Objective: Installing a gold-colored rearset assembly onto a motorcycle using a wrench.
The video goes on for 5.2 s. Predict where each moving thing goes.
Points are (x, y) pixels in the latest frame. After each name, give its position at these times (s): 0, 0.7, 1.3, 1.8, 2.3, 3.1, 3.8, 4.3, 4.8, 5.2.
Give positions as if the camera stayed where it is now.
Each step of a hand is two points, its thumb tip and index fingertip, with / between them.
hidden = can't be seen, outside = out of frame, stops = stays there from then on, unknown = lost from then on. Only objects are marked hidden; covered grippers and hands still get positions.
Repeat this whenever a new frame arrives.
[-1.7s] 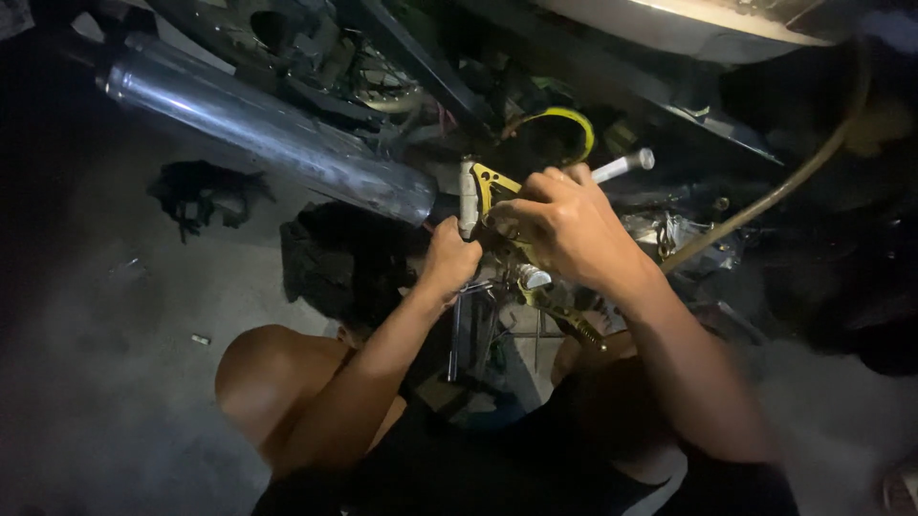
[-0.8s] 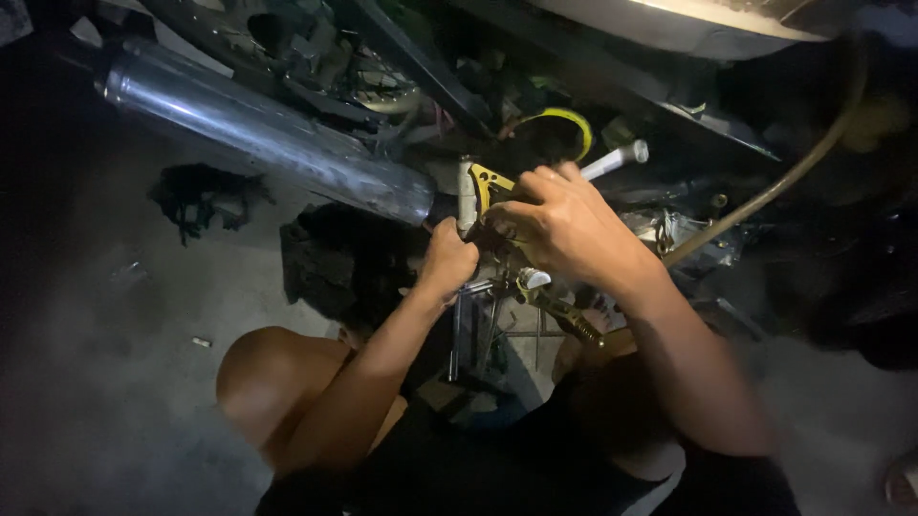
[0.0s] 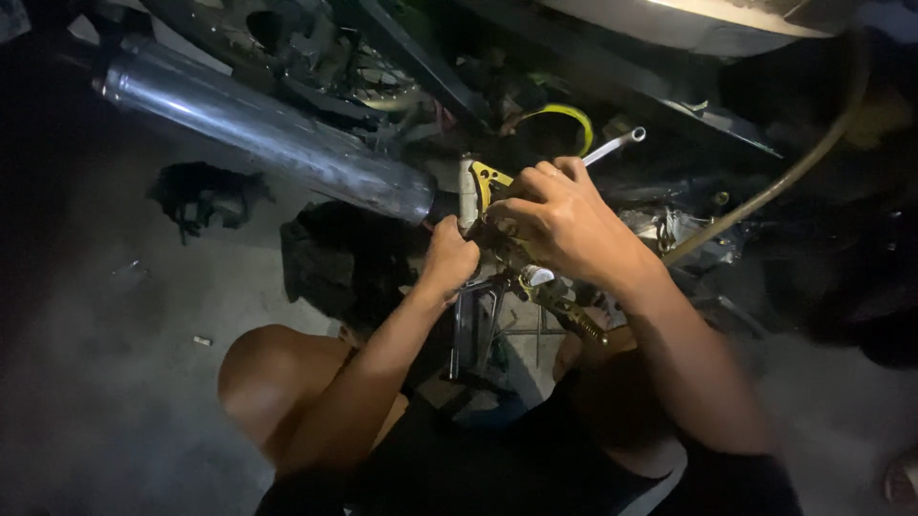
silver wrench: (571, 175) (551, 214) (554, 232) (551, 237) (552, 238) (560, 228) (532, 210) (525, 209) stops
left hand: (488, 238)/(478, 235) (520, 225)/(493, 238) (505, 230)/(490, 225) (516, 229)/(493, 234) (522, 224)/(494, 232) (527, 220)/(492, 237) (525, 220)/(495, 236) (517, 216)/(490, 224) (521, 219)/(494, 230) (521, 224)/(495, 230)
right hand: (522, 230)/(514, 219) (533, 223)/(538, 218) (523, 233)/(533, 241) (520, 234)/(531, 242) (515, 234)/(530, 241) (523, 239)/(534, 219) (520, 227)/(518, 182) (518, 220)/(507, 191) stops

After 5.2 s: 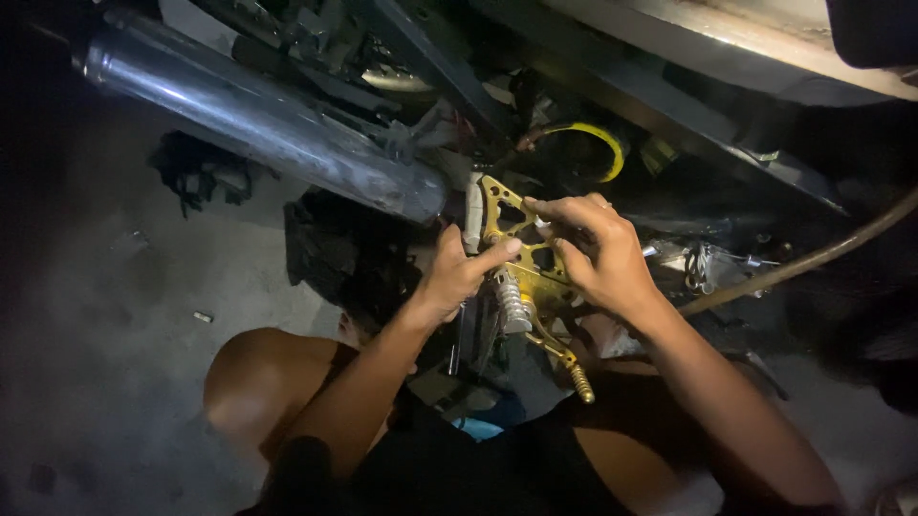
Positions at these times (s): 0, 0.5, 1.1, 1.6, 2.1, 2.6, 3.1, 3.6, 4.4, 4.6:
silver wrench: (546, 224) (548, 220) (546, 229) (557, 214) (562, 212) (565, 207) (568, 209) (557, 200) (561, 205) (557, 209)
left hand: (545, 246)/(514, 245) (548, 244)/(514, 248) (530, 237)/(496, 247) (522, 246)/(498, 232) (539, 306)/(483, 219) (527, 297)/(475, 215) (533, 296)/(487, 235) (504, 276)/(488, 257) (509, 269)/(501, 237) (520, 274)/(512, 244)
right hand: (546, 237)/(535, 212) (549, 236)/(537, 211) (543, 238)/(524, 205) (533, 223)/(521, 199) (530, 213)/(516, 189) (541, 215)/(522, 194) (540, 216)/(523, 192) (540, 225)/(521, 204) (540, 202)/(524, 184) (537, 204)/(522, 186)

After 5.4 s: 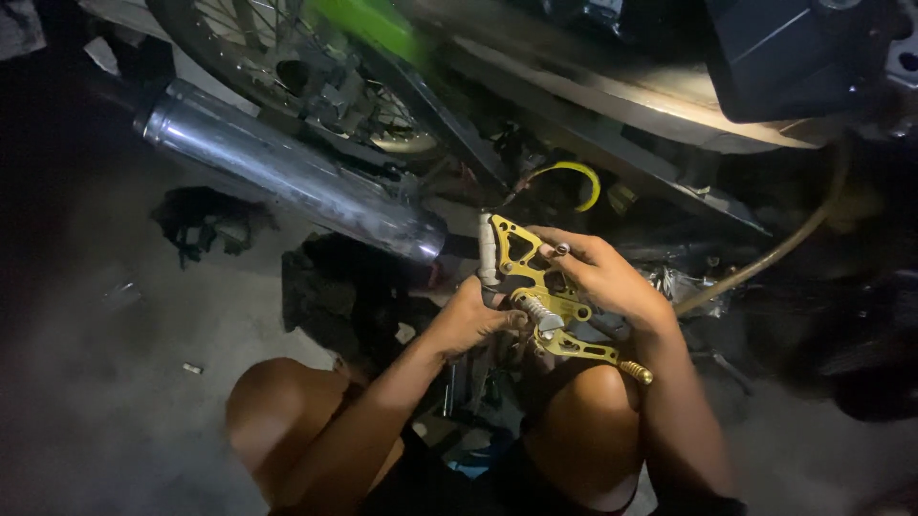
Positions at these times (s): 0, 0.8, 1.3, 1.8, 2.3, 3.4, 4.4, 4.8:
gold rearset assembly: (535, 295) (534, 292) (538, 289) (540, 286) (542, 288) (535, 290) (523, 280) (516, 283)
silver wrench: (561, 249) (562, 246) (565, 246) (556, 228) (572, 231) (565, 231) (555, 234) (572, 225)
left hand: (554, 318)/(525, 296) (528, 325)/(512, 306) (541, 324)/(510, 304) (527, 320)/(500, 301) (521, 322)/(501, 298) (489, 260)/(540, 278) (506, 287)/(506, 287) (533, 289)/(521, 294)
right hand: (546, 247)/(526, 228) (541, 248)/(527, 227) (543, 254)/(533, 234) (539, 253)/(530, 228) (533, 244)/(530, 230) (526, 230)/(512, 216) (559, 237)/(526, 201) (516, 270)/(512, 258)

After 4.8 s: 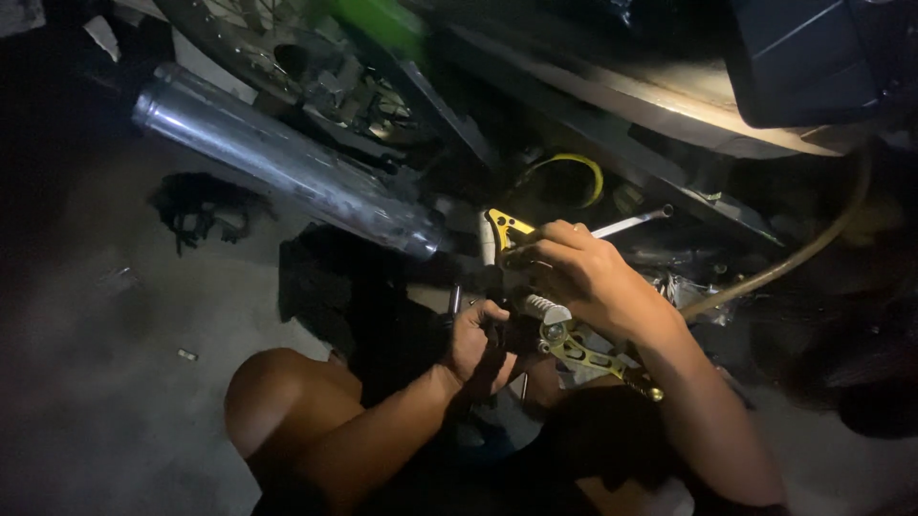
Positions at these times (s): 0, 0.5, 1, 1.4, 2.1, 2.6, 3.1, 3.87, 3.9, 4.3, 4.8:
silver wrench: (592, 235) (575, 263) (590, 237) (582, 274) (587, 268) (586, 291) (599, 239) (595, 241) (596, 242) (581, 283) (595, 265)
left hand: (551, 300)/(538, 306) (522, 308)/(517, 318) (503, 317)/(520, 306) (517, 312)/(511, 307) (503, 313)/(515, 303) (502, 311)/(513, 307) (489, 310)/(488, 311) (498, 314)/(487, 315) stops
right hand: (533, 280)/(529, 268) (547, 304)/(534, 264) (535, 284)/(538, 285) (575, 301)/(544, 256) (558, 289)/(540, 266) (540, 294)/(536, 283) (549, 277)/(543, 274) (547, 274)/(545, 275) (544, 272)/(543, 276) (538, 290)/(531, 274) (553, 285)/(538, 265)

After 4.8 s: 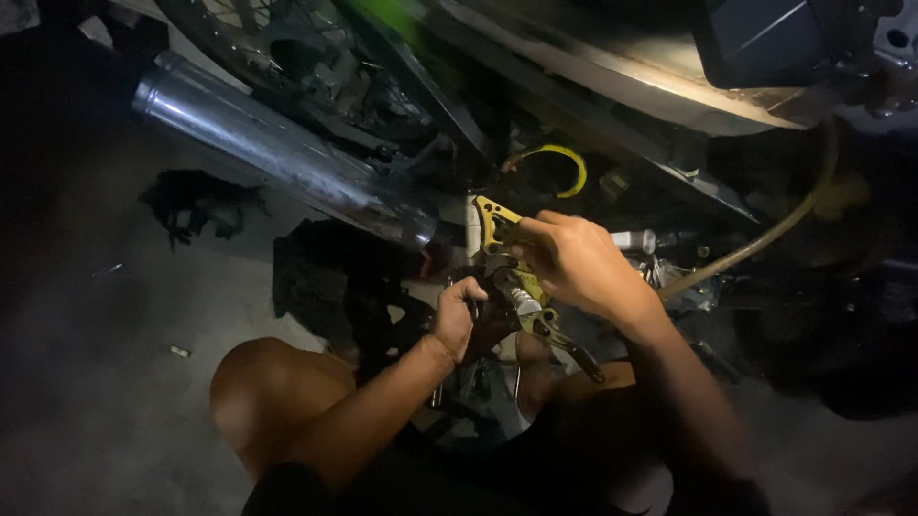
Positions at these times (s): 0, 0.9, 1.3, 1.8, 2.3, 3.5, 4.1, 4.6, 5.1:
silver wrench: (578, 242) (576, 235) (564, 244) (580, 230) (566, 251) (584, 231) (570, 264) (576, 225) (583, 234)
left hand: (486, 292)/(480, 294) (486, 296)/(493, 292) (489, 294)/(498, 286) (496, 294)/(480, 301) (495, 293)/(485, 296) (487, 295)/(482, 291) (489, 291)/(496, 283) (491, 291)/(475, 292) (496, 290)/(488, 285)
right hand: (538, 263)/(523, 243) (534, 259)/(535, 251) (547, 246)/(532, 232) (540, 262)/(536, 243) (548, 254)/(536, 244) (553, 266)/(548, 223) (532, 264)/(529, 251) (553, 267)/(544, 221) (556, 279)/(537, 220)

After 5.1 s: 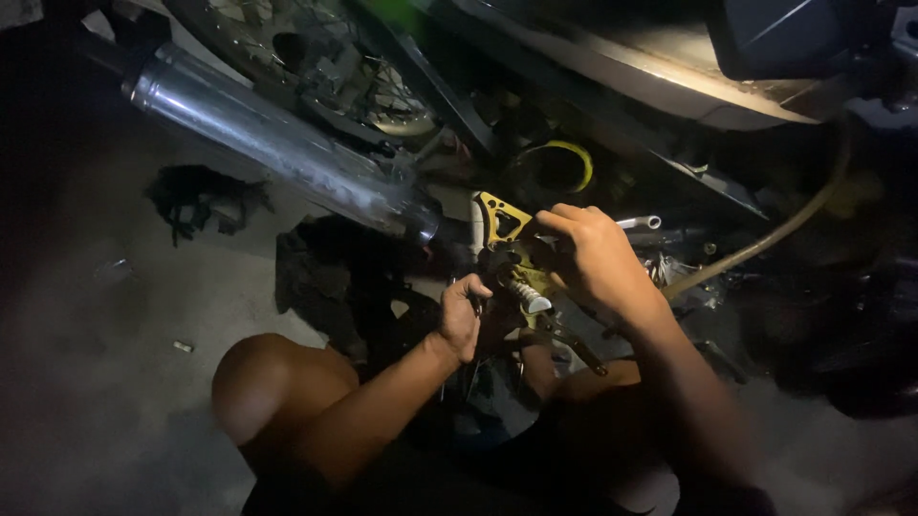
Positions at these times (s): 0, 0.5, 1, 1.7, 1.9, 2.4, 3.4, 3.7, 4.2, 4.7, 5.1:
silver wrench: (585, 231) (569, 249) (580, 220) (584, 238) (588, 229) (572, 270) (568, 269) (574, 233) (584, 216) (574, 241) (590, 215)
right hand: (558, 276)/(539, 217) (560, 271)/(546, 228) (566, 270)/(551, 209) (571, 278)/(556, 223) (570, 276)/(554, 226) (552, 285)/(540, 251) (557, 293)/(537, 246) (569, 276)/(564, 215) (579, 219)/(543, 220) (591, 291)/(570, 222) (575, 273)/(551, 224)

